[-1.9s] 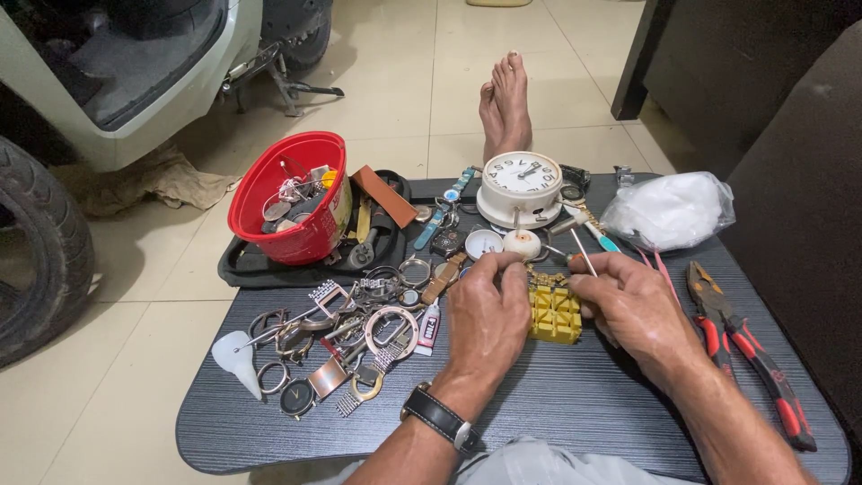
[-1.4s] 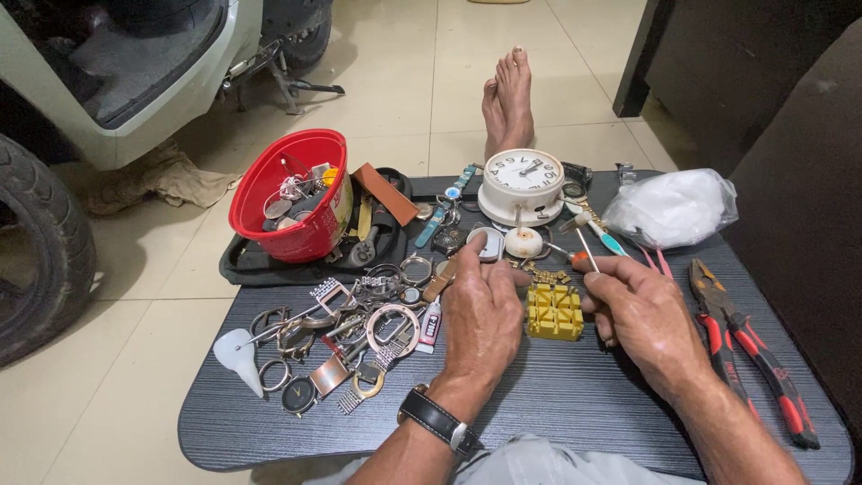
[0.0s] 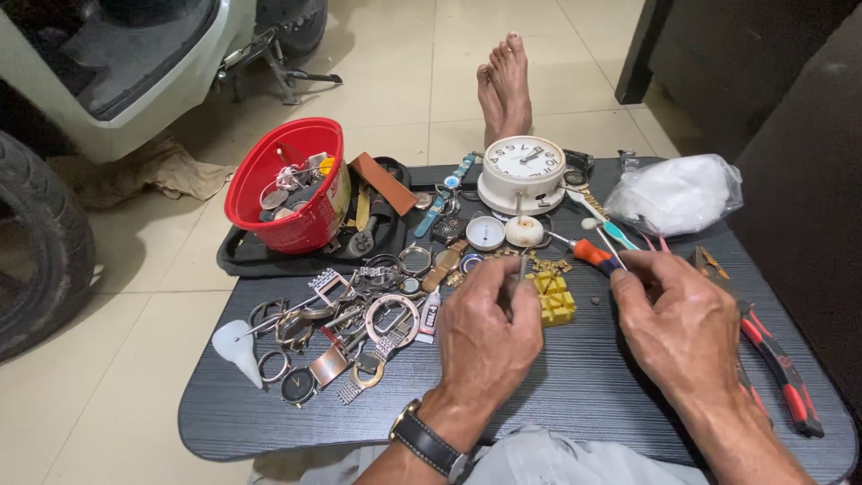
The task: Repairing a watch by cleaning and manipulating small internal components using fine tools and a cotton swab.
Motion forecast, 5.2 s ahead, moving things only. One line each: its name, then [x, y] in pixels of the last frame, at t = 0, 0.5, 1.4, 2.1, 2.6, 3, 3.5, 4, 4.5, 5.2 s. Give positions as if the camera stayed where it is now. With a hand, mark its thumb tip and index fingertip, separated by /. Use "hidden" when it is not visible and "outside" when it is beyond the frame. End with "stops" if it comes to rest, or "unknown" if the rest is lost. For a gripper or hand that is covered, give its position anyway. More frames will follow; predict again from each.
gold watch with blue dial: [471, 264] [471, 264] [471, 264] [482, 265] [499, 241] [501, 265] [516, 277] [534, 284] [545, 275] [550, 276]
small metal hammer: [622, 267] [624, 278] [603, 282] [586, 258] stops
thin metal pin punch: [523, 267] [504, 279] hidden [523, 318] stops
left hand: [524, 287]/[521, 267] [508, 297]/[504, 260] [508, 302]/[511, 283] [487, 284]/[472, 269] [512, 252]/[493, 230] [522, 276]/[517, 234] [526, 279]/[532, 258] [531, 296]/[538, 266] [536, 289]/[538, 276] [516, 296]/[536, 262]
right hand: [625, 278]/[629, 263] [624, 289]/[625, 270] [609, 295]/[607, 285] [613, 288]/[609, 281] [614, 287]/[616, 276] [556, 311]/[569, 282] [555, 293]/[564, 261] [563, 284]/[564, 280] [575, 278]/[572, 273] [581, 274]/[575, 275]

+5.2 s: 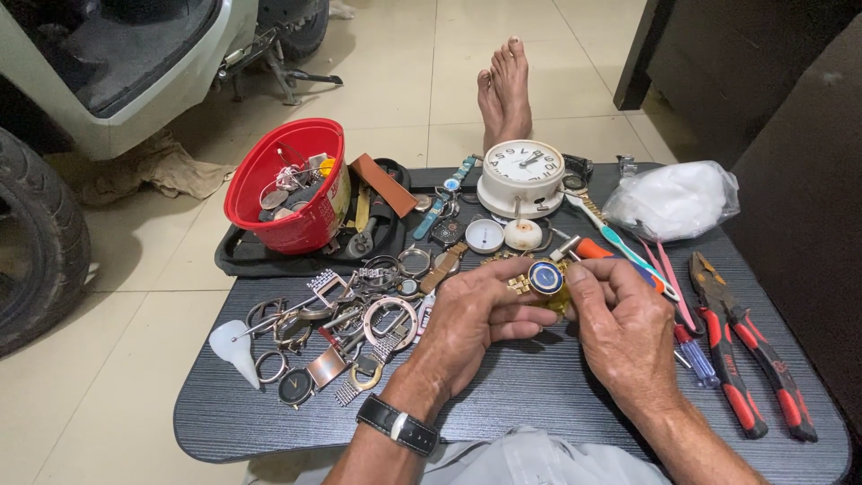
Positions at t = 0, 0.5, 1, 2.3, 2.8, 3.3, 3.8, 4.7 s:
gold watch with blue dial: [545, 278] [537, 286] [487, 253] [503, 270] [523, 280] [548, 282] [511, 270] [475, 258]
yellow plastic watch band holder: [556, 295] [556, 295] [553, 289] [529, 277] stops
left hand: [511, 298]/[531, 264] [536, 290]/[538, 278] [482, 253]/[490, 253] [500, 266]/[506, 265] [525, 276]/[525, 279] [545, 293]/[544, 290] [511, 274]/[519, 255] [478, 259]/[470, 240]
right hand: [576, 276]/[570, 277] [566, 283]/[564, 284] [541, 317]/[572, 279] [592, 309]/[592, 287] [570, 330]/[560, 296] [562, 296]/[567, 270] [592, 288]/[591, 273] [573, 276]/[580, 278]

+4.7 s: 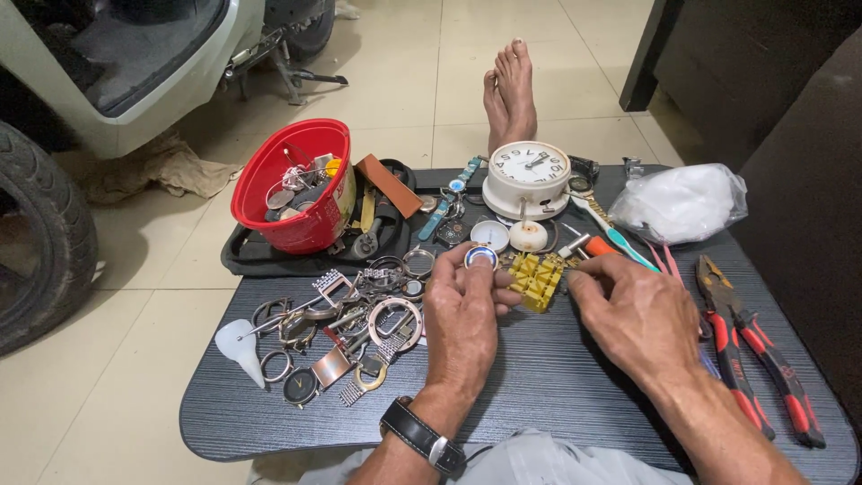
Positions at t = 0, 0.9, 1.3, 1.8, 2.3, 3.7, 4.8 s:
pink tweezers: [669, 263] [669, 263] [669, 263] [657, 260] [678, 238] [657, 245] [660, 237]
plastic bag of cotton wool: [680, 203] [680, 203] [680, 203] [680, 203] [680, 203] [656, 218] [660, 222]
left hand: [484, 262]/[475, 242] [488, 265]/[492, 246] [491, 265]/[495, 249] [500, 267]/[497, 252] [502, 269]/[500, 252] [612, 252]/[623, 208] [622, 242]/[618, 239]
right hand: [579, 279]/[585, 280] [597, 307]/[604, 305] [686, 270]/[692, 263] [663, 266]/[683, 281] [673, 248]/[700, 224] [662, 265]/[658, 258] [659, 257]/[662, 248]

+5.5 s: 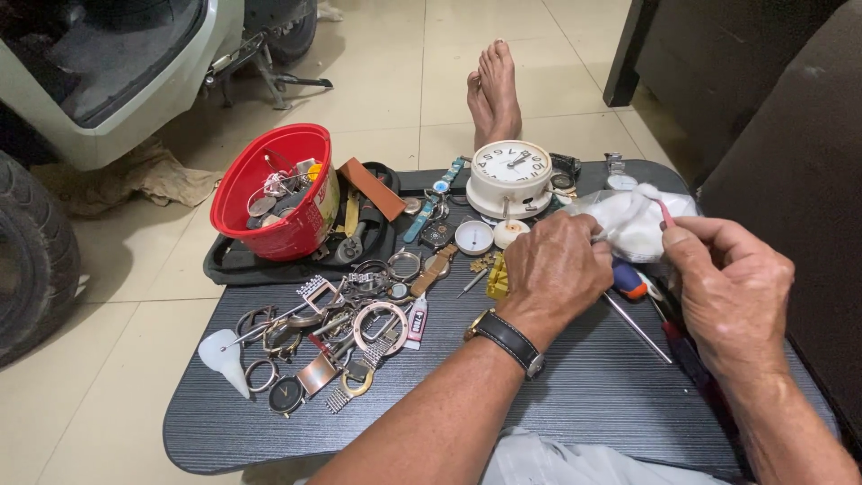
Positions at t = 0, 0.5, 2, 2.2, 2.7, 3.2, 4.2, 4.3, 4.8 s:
gold watch with blue dial: hidden hidden hidden hidden hidden hidden [501, 284] [509, 279] [513, 271]
pink tweezers: [667, 217] [674, 222] [571, 268] [568, 264] [563, 270] [547, 280] [569, 271] [569, 273] [539, 288]
small white cotton wad: [648, 193] [656, 196] [550, 239] [552, 243] [522, 254] [519, 256] [542, 247] [543, 248] [513, 269]
left hand: [599, 247]/[590, 243] [640, 240]/[613, 201] [544, 229]/[548, 249] [544, 237]/[557, 257] [510, 259]/[519, 246] [503, 256]/[519, 256] [512, 302]/[496, 238] [523, 299]/[493, 238] [513, 282]/[506, 253]
right hand: [674, 238]/[670, 234] [675, 241]/[672, 233] [577, 291]/[576, 265] [575, 288]/[572, 265] [566, 293]/[566, 269] [553, 302]/[554, 277] [575, 296]/[575, 282] [574, 299]/[574, 284] [548, 312]/[541, 294]

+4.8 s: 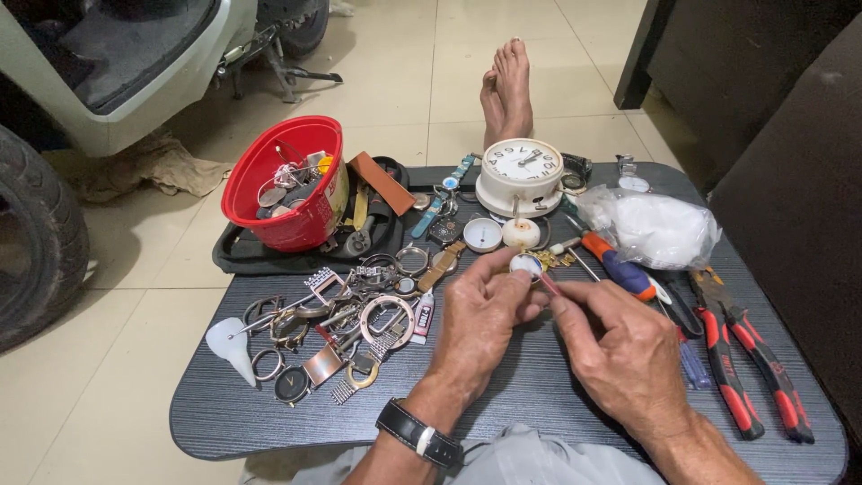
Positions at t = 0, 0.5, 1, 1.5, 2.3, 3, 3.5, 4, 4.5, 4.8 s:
left hand: [525, 279]/[518, 250] [512, 267]/[515, 250] [523, 290]/[518, 249] [525, 284]/[515, 248] [526, 288]/[520, 250] [519, 272]/[527, 252] [530, 284]/[526, 251] [521, 284]/[521, 250] stops
right hand: [560, 309]/[552, 291] [554, 318]/[550, 293] [561, 309]/[553, 288] [571, 304]/[567, 290] [570, 302]/[568, 287] [562, 308]/[558, 290] [573, 295]/[570, 279] [564, 307]/[557, 290] [567, 305]/[562, 289] [564, 307]/[553, 291]

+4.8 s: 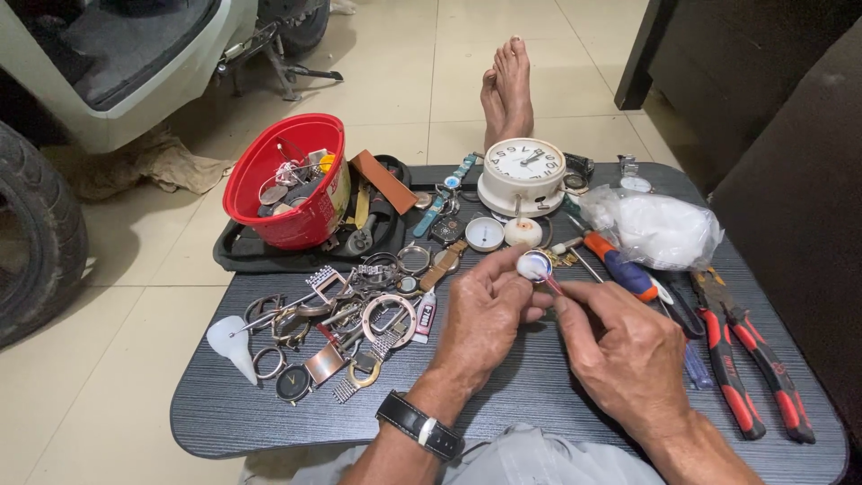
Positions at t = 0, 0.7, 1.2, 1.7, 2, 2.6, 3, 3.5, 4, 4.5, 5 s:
pink tweezers: [554, 286] [563, 287] [560, 281] [566, 281] [562, 276] [569, 277] [561, 285] [555, 286] [554, 287] [559, 281] [571, 279]
small white cotton wad: [533, 265] [540, 269] [537, 261] [544, 262] [541, 255] [548, 256] [538, 268] [537, 268] [537, 270] [534, 259] [550, 261]
left hand: [526, 287]/[527, 249] [525, 285]/[526, 249] [530, 284]/[528, 251] [521, 280]/[523, 249] [531, 289]/[524, 249] [529, 282]/[524, 248] [527, 284]/[527, 249] [527, 264]/[535, 259] [525, 269]/[531, 252] [529, 286]/[530, 252] [523, 283]/[523, 249]
right hand: [568, 306]/[556, 289] [577, 306]/[570, 291] [568, 300]/[566, 283] [576, 303]/[576, 287] [571, 297]/[570, 279] [578, 298]/[579, 284] [575, 306]/[568, 292] [565, 307]/[559, 289] [565, 308]/[558, 285] [568, 297]/[563, 278] [582, 301]/[583, 285]

